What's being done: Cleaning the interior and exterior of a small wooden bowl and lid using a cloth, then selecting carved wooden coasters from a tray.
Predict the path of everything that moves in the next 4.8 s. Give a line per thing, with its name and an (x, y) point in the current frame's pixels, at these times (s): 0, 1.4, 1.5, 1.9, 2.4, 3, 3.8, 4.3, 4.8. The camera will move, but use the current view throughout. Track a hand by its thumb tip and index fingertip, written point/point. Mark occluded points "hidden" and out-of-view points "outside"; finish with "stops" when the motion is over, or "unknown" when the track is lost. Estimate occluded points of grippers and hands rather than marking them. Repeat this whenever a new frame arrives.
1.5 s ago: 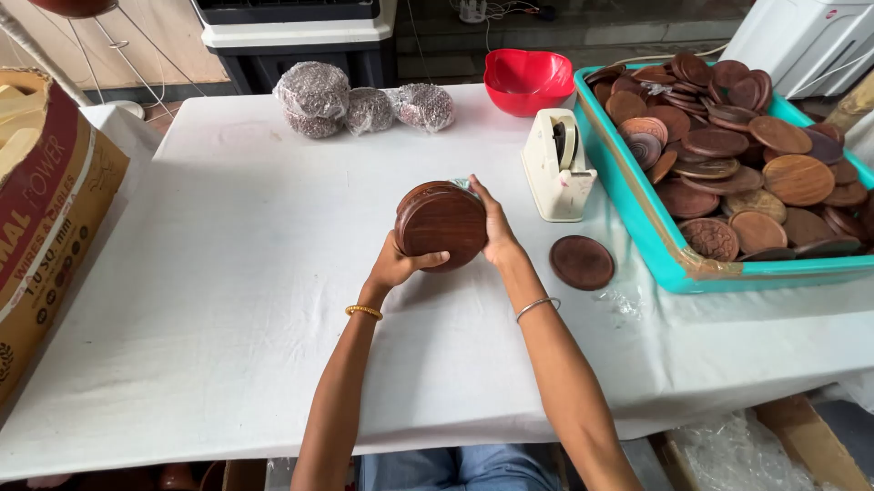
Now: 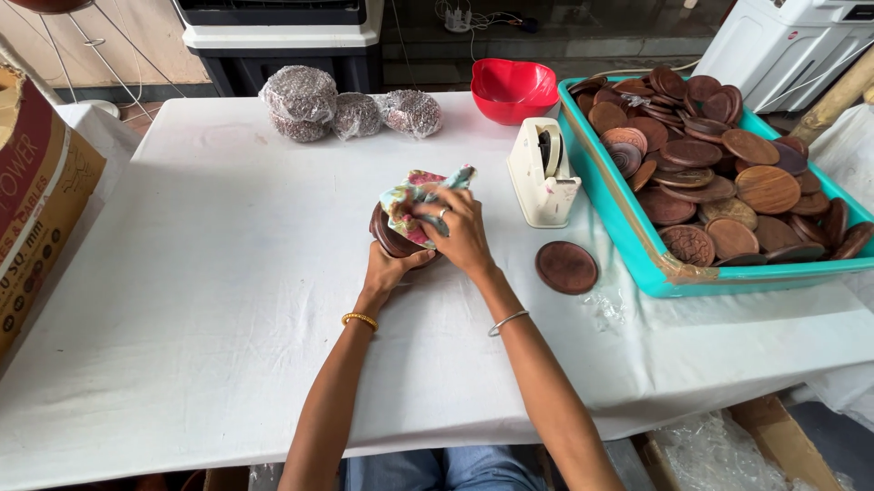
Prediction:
round dark wooden bowl: (402, 235) (412, 254) (412, 255) (421, 238) (436, 217) (434, 209) (422, 206) (421, 215) (435, 224)
light blue floral cloth: (417, 203) (411, 217) (410, 219) (401, 225) (394, 216) (401, 200) (390, 202) (424, 188) (414, 215)
left hand: (432, 255)/(423, 233) (416, 242)/(416, 231) (408, 241)/(412, 234) (434, 266)/(420, 227) (431, 240)/(426, 209) (437, 245)/(427, 213) (413, 225)/(409, 217) (441, 247)/(428, 231) (434, 265)/(418, 234)
right hand: (422, 226)/(417, 197) (429, 221)/(426, 189) (399, 241)/(399, 207) (401, 232)/(396, 214) (389, 229)/(396, 169) (400, 206)/(388, 183) (385, 222)/(380, 209) (418, 188)/(411, 173) (401, 236)/(386, 223)

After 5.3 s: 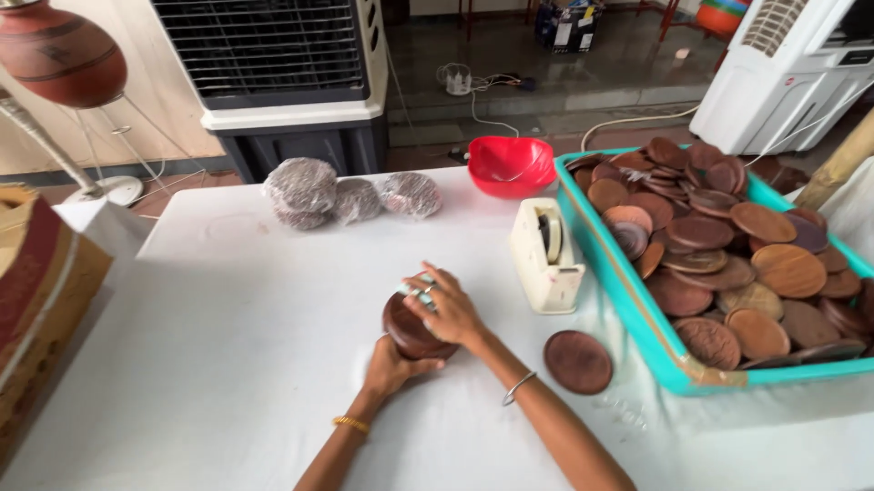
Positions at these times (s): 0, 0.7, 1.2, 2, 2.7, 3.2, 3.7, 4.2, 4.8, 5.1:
round dark wooden bowl: (418, 325) (444, 336) (420, 321) (436, 327) (448, 321) (429, 329) (437, 326) (414, 322) (415, 322) (423, 333)
light blue floral cloth: (421, 291) (422, 364) (452, 321) (458, 306) (426, 323) (456, 325) (421, 331) (425, 329) (437, 328) (447, 304)
left hand: (440, 368)/(426, 344) (437, 386)/(440, 352) (442, 375)/(440, 367) (430, 383)/(444, 377) (431, 388)/(438, 362) (438, 382)/(441, 374) (427, 384)/(433, 356) (430, 374)/(433, 361) (420, 389)/(430, 377) (422, 392)/(437, 382)
right hand: (407, 302)/(406, 282) (409, 400)/(390, 367) (452, 325)/(461, 289) (469, 285)/(446, 281) (411, 360)/(399, 339) (468, 304)/(459, 293) (421, 350)/(412, 331) (433, 337)/(423, 306) (430, 340)/(446, 297) (448, 316)/(442, 282)

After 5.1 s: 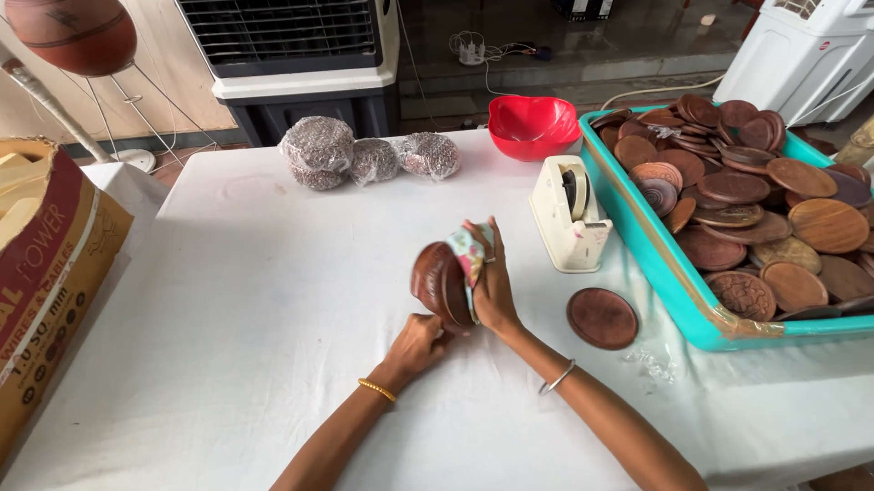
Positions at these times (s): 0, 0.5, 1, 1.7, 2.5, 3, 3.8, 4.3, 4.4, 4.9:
round dark wooden bowl: (442, 285) (452, 279) (476, 301) (470, 309) (468, 289) (451, 282) (448, 289) (436, 286) stops
light blue floral cloth: (470, 251) (428, 296) (488, 255) (463, 274) (486, 236) (525, 212) (504, 223) (466, 257) (461, 261) (458, 239)
left hand: (441, 342)/(457, 332) (458, 329)/(456, 288) (445, 339)/(454, 338) (449, 340)/(461, 327) (443, 324)/(450, 287) (465, 306)/(429, 261) (460, 313)/(419, 269) (450, 305)/(409, 266) stops
right hand: (470, 263)/(465, 229) (423, 326)/(409, 285) (491, 245)/(469, 250) (456, 269)/(447, 261) (490, 226)/(486, 251) (534, 204)/(520, 197) (524, 203)/(497, 205) (475, 247)/(459, 250) (466, 248)/(457, 268) (458, 253)/(467, 216)

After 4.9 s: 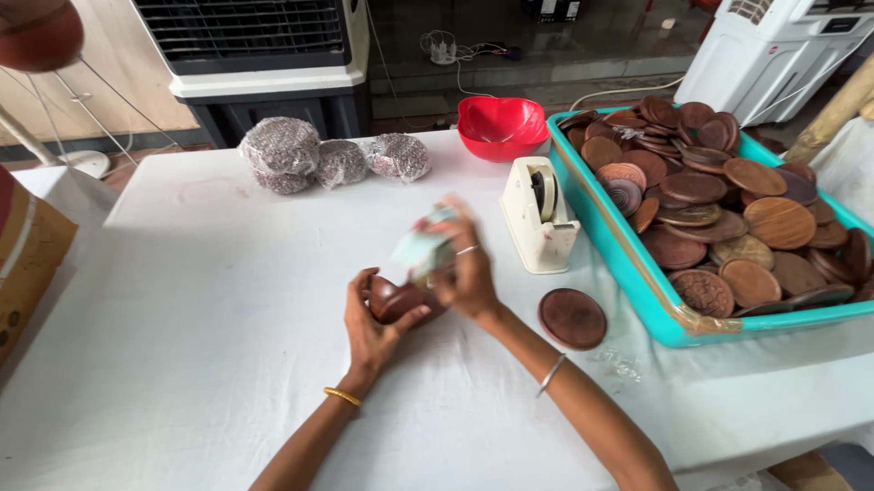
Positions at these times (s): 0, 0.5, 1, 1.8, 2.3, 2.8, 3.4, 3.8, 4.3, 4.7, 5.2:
round dark wooden bowl: (408, 297) (422, 297) (410, 298) (420, 302) (403, 303) (403, 304) (422, 307) (431, 305) (421, 297) (425, 297) (413, 289)
light blue floral cloth: (426, 245) (454, 235) (424, 255) (472, 225) (412, 275) (413, 269) (428, 263) (443, 251) (449, 261) (446, 251) (443, 249)
left hand: (427, 312)/(376, 271) (431, 317)/(384, 281) (425, 309)/(375, 280) (410, 323)/(398, 305) (396, 331)/(398, 309) (404, 333)/(401, 309) (406, 345)/(410, 318) (417, 343)/(422, 326) (426, 329)/(418, 323) (440, 353)/(429, 325) (437, 343)/(429, 309)
right hand: (426, 259)/(435, 222) (457, 231)/(450, 233) (434, 260)/(437, 261) (478, 222)/(492, 209) (410, 261)/(401, 258) (413, 266)/(407, 250) (429, 257)/(417, 253) (445, 243)/(430, 248) (456, 252)/(428, 257) (460, 238)/(460, 272) (448, 256)/(451, 237)

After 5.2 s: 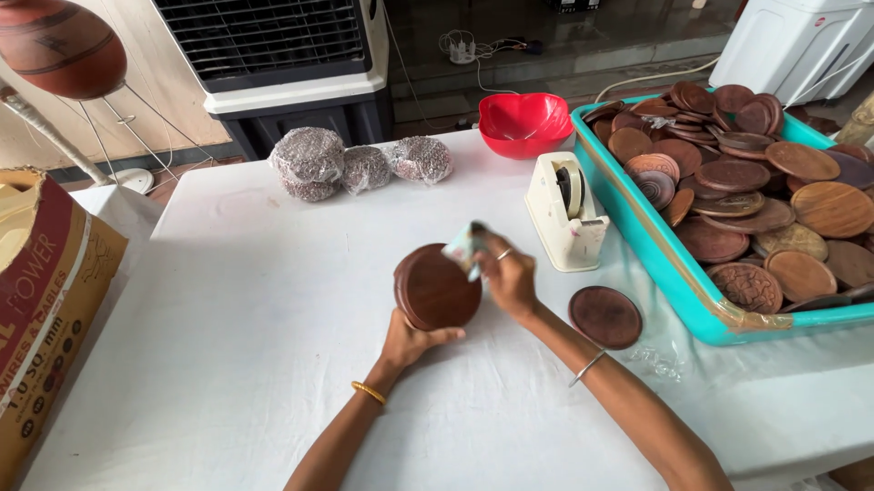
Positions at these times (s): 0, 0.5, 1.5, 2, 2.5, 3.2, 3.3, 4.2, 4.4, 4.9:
round dark wooden bowl: (438, 288) (454, 308) (440, 300) (445, 300) (441, 303) (442, 306) (442, 300) (428, 295) (434, 292) (433, 306)
light blue floral cloth: (466, 247) (438, 290) (417, 309) (427, 314) (465, 278) (435, 308) (421, 319) (439, 281) (427, 302) (457, 279)
left hand: (464, 340)/(455, 307) (449, 356)/(462, 318) (451, 342)/(446, 299) (461, 340)/(448, 298) (468, 351)/(464, 341) (458, 355)/(455, 337) (463, 339)/(452, 304) (461, 341)/(447, 303) (455, 341)/(451, 314) (469, 353)/(456, 318)
right hand: (470, 254)/(473, 234) (433, 291)/(433, 277) (419, 321)/(417, 294) (425, 345)/(428, 309) (466, 293)/(473, 253) (434, 332)/(423, 301) (408, 361)/(397, 337) (440, 299)/(437, 269) (420, 336)/(406, 300) (465, 288)/(457, 266)

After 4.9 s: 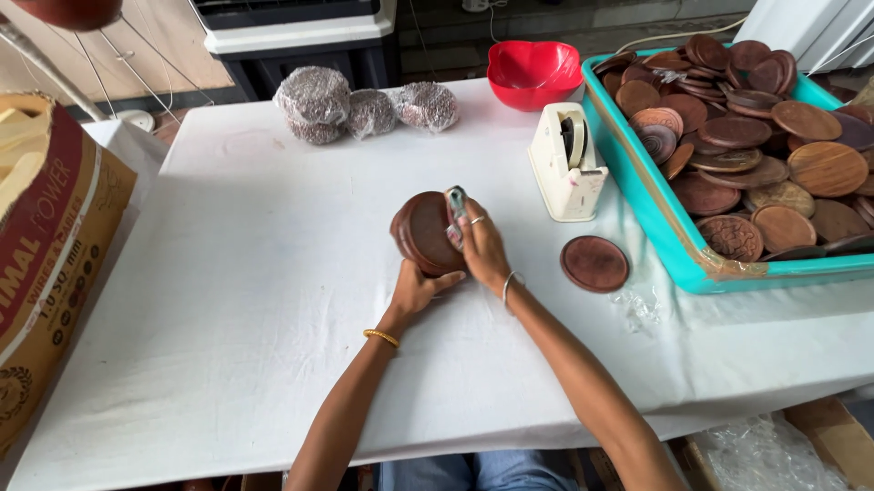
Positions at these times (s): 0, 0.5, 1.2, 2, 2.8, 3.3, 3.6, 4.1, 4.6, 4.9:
round dark wooden bowl: (430, 233) (431, 222) (427, 205) (440, 220) (446, 229) (417, 210) (444, 226) (435, 222) (454, 230) (451, 228)
light blue floral cloth: (455, 207) (409, 217) (427, 180) (453, 181) (443, 190) (407, 228) (438, 226) (433, 211) (470, 212) (462, 215)
left hand: (462, 279)/(451, 247) (452, 271)/(446, 250) (448, 247)/(443, 224) (436, 274)/(447, 259) (442, 277)/(447, 266) (419, 237)/(412, 214) (459, 268)/(460, 247) (455, 264)/(449, 245) (463, 280)/(464, 253) (466, 276)/(463, 241)
right hand: (462, 215)/(455, 195) (397, 230)/(394, 224) (430, 188)/(426, 166) (463, 172)/(450, 170) (446, 185)/(438, 172) (402, 240)/(396, 205) (431, 213)/(418, 199) (424, 221)/(432, 194) (458, 186)/(458, 189) (455, 192)/(466, 195)

